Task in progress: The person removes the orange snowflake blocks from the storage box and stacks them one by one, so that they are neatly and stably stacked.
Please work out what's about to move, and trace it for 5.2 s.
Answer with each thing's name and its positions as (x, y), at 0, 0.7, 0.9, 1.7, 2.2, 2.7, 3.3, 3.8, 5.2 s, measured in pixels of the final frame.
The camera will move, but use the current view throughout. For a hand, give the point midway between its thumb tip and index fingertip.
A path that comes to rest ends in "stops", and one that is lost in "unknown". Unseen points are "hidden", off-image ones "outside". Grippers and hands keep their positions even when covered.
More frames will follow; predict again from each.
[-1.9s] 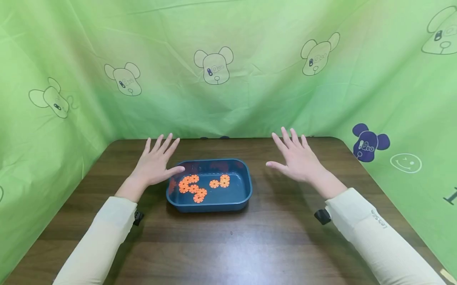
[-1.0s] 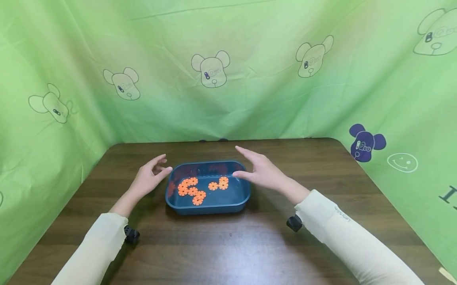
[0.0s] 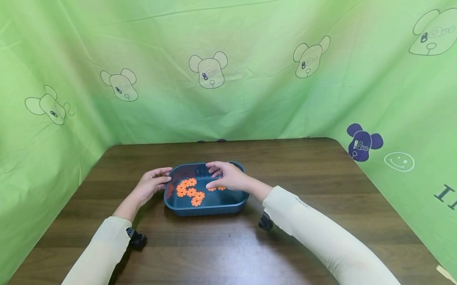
orange snowflake block: (200, 196) (200, 196) (200, 196) (200, 196) (200, 196) (201, 196) (200, 193) (200, 186) (220, 163)
right hand: (219, 175) (210, 189) (210, 190) (209, 196) (210, 197) (210, 198) (211, 195) (211, 188) (231, 165)

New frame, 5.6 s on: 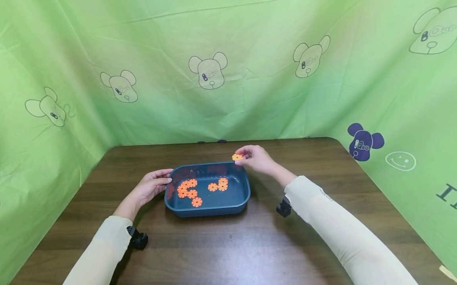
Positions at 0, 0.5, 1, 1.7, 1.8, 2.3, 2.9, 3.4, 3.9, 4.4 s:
orange snowflake block: (237, 157) (256, 155) (268, 158) (274, 164) (274, 164) stops
right hand: (248, 158) (267, 157) (279, 159) (285, 165) (285, 166) (284, 168) (285, 168) (284, 163) (276, 159) (256, 161)

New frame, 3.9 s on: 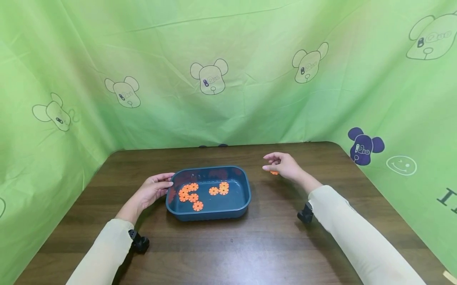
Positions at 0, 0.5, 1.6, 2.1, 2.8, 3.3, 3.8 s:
right hand: (276, 163) (256, 164) (212, 191) (208, 202) (209, 206) stops

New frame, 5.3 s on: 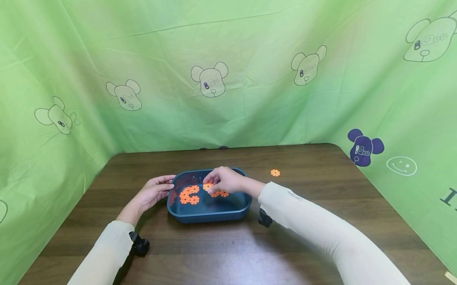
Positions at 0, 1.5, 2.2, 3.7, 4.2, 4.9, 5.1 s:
orange snowflake block: (208, 187) (256, 162) (268, 164) (276, 170) stops
right hand: (218, 188) (267, 164) (278, 165) (286, 172) stops

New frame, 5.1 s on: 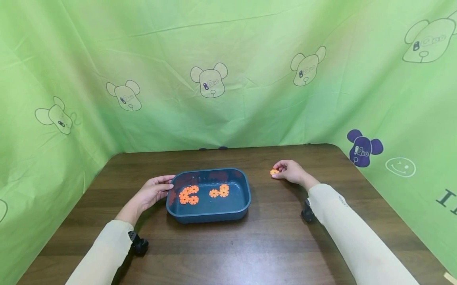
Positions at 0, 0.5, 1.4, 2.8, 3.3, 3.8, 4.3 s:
right hand: (285, 173) (285, 166) (254, 161) (208, 186) (204, 194) (204, 198) (204, 200)

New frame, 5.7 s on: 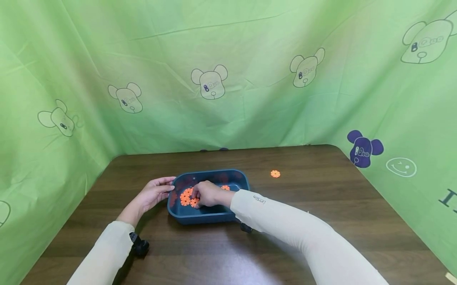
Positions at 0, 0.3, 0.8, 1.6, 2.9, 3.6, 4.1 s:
orange snowflake block: (195, 203) (195, 202) (194, 203) (198, 192) (235, 165) (261, 163) (273, 161)
right hand: (206, 203) (206, 202) (206, 202) (211, 189) (246, 163) (273, 163) (285, 162)

